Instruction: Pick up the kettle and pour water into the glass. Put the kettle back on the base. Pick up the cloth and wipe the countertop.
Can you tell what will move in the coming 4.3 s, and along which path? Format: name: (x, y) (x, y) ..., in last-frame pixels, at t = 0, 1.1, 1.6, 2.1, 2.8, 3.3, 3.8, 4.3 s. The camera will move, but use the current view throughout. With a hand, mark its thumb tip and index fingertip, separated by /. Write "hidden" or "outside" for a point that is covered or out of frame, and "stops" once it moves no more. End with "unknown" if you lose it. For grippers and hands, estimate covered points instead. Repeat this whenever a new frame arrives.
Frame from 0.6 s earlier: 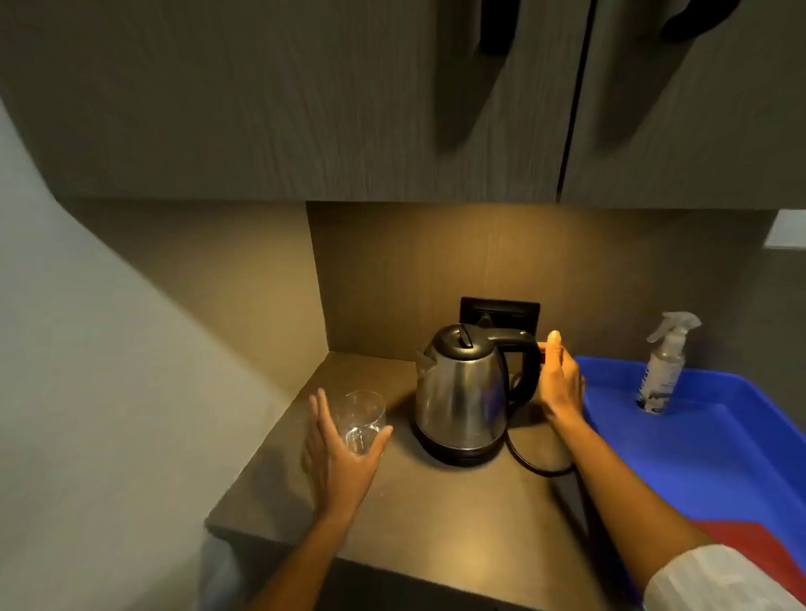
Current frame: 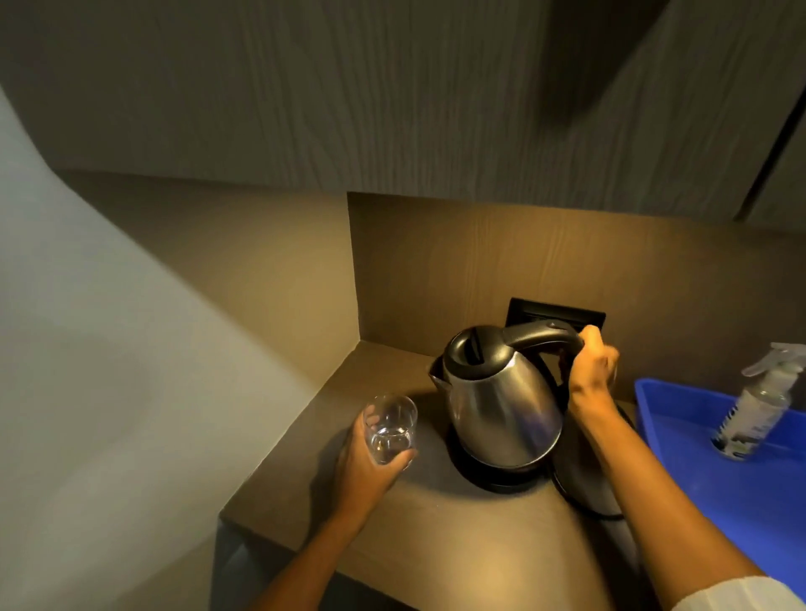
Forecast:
stainless steel electric kettle: (501, 401) (453, 363) (453, 365) (453, 367) (497, 400) stops
left hand: (414, 458)/(371, 409) (414, 456)/(368, 407) (414, 454)/(370, 405) (414, 456)/(370, 406) (411, 457)/(367, 408) (412, 467)/(365, 417) (665, 554)/(670, 530) outside/(787, 597)
right hand: (581, 334)/(571, 359) (440, 278)/(466, 313) unknown

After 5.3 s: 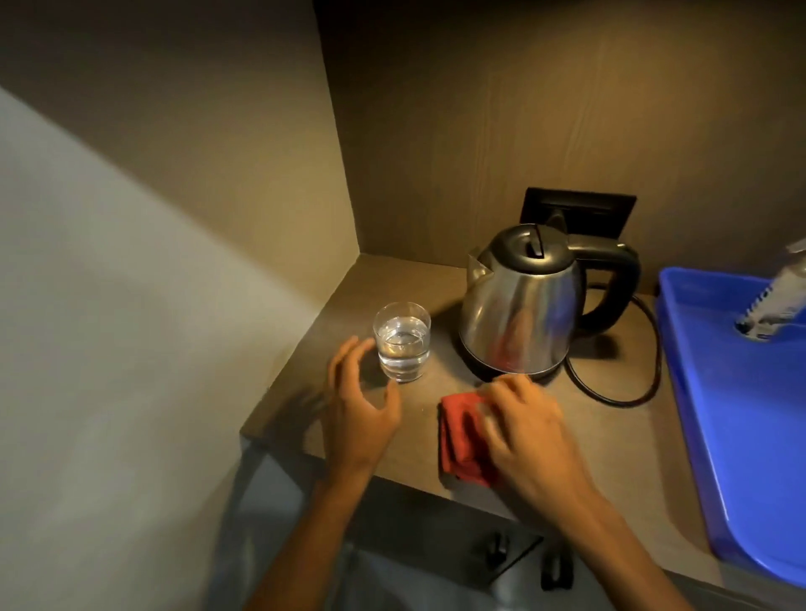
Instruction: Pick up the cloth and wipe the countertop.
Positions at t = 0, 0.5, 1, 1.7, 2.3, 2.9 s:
clear drinking glass: (403, 341) (403, 333) (387, 321) (335, 334) (393, 350) (381, 360)
folded red cloth: (471, 436) (456, 411) (419, 406) (381, 370) (467, 426) (525, 420)
left hand: (395, 379)/(370, 338) (423, 356)/(382, 317) (405, 352)/(371, 308) (360, 362)/(323, 316) (411, 382)/(380, 334) (512, 413)/(492, 363)
right hand: (475, 413)/(478, 393) (418, 432)/(449, 380) (394, 435)/(404, 385) (367, 400)/(371, 355) (492, 400)/(526, 381) (549, 394)/(568, 374)

